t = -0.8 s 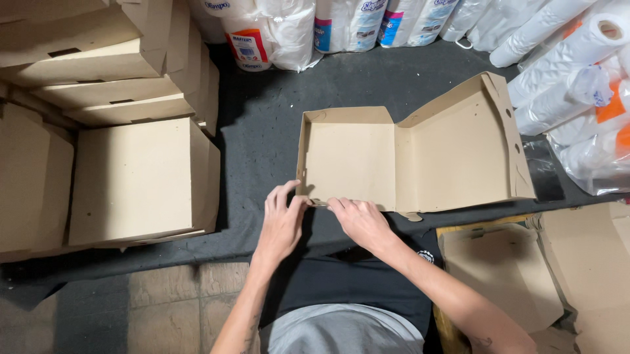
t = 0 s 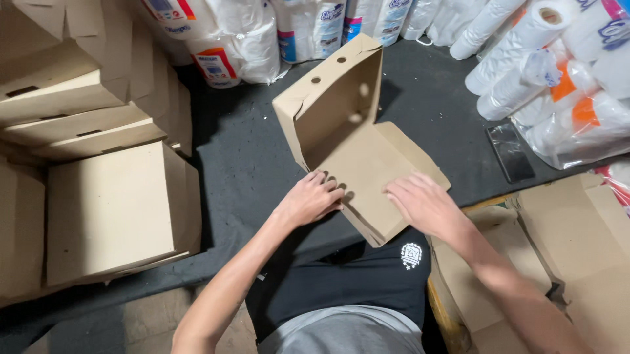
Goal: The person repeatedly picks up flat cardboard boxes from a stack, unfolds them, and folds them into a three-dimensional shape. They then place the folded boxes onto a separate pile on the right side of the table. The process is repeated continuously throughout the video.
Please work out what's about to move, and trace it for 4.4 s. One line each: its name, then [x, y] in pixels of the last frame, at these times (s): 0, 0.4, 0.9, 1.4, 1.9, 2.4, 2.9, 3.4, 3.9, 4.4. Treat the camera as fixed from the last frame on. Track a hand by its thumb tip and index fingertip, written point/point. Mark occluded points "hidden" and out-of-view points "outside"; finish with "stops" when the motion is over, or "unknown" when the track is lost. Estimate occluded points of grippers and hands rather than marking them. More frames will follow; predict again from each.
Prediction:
brown cardboard box: [359, 148] [371, 143] [375, 146] [355, 142] [347, 137] [354, 145] [343, 110] [338, 110] [340, 117] [443, 203]
left hand: [342, 206]/[336, 196] [366, 201]/[357, 194] [362, 199]/[356, 195] [309, 181]/[309, 180] [318, 179]/[313, 178] [262, 190]/[253, 186] [344, 248]/[337, 225] [314, 222]/[305, 205] [325, 235]/[321, 231] [387, 269]/[396, 258]
right hand: [393, 205]/[393, 195] [398, 223]/[405, 220] [412, 222]/[415, 220] [383, 198]/[386, 194] [334, 185]/[335, 184] [408, 195]/[395, 211] [396, 155]/[409, 140] [356, 216]/[361, 210] [382, 231]/[389, 242] [540, 310]/[542, 313]

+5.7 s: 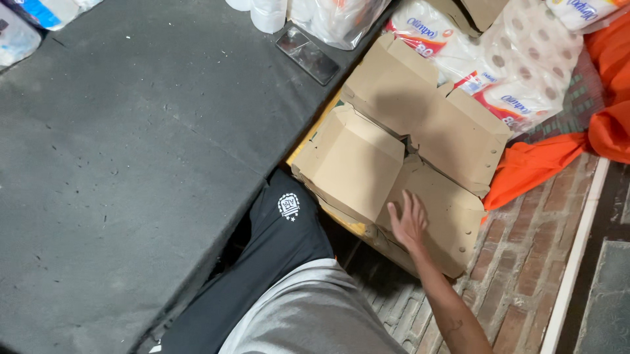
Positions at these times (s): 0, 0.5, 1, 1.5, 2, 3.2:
brown cardboard box: hidden hidden outside outside [106, 254] [110, 216]
right hand: [394, 203]/[407, 190] [378, 202]/[392, 187] [330, 192]/[333, 177] [118, 333]/[103, 301] [183, 241]/[183, 201] [182, 250]/[192, 247]

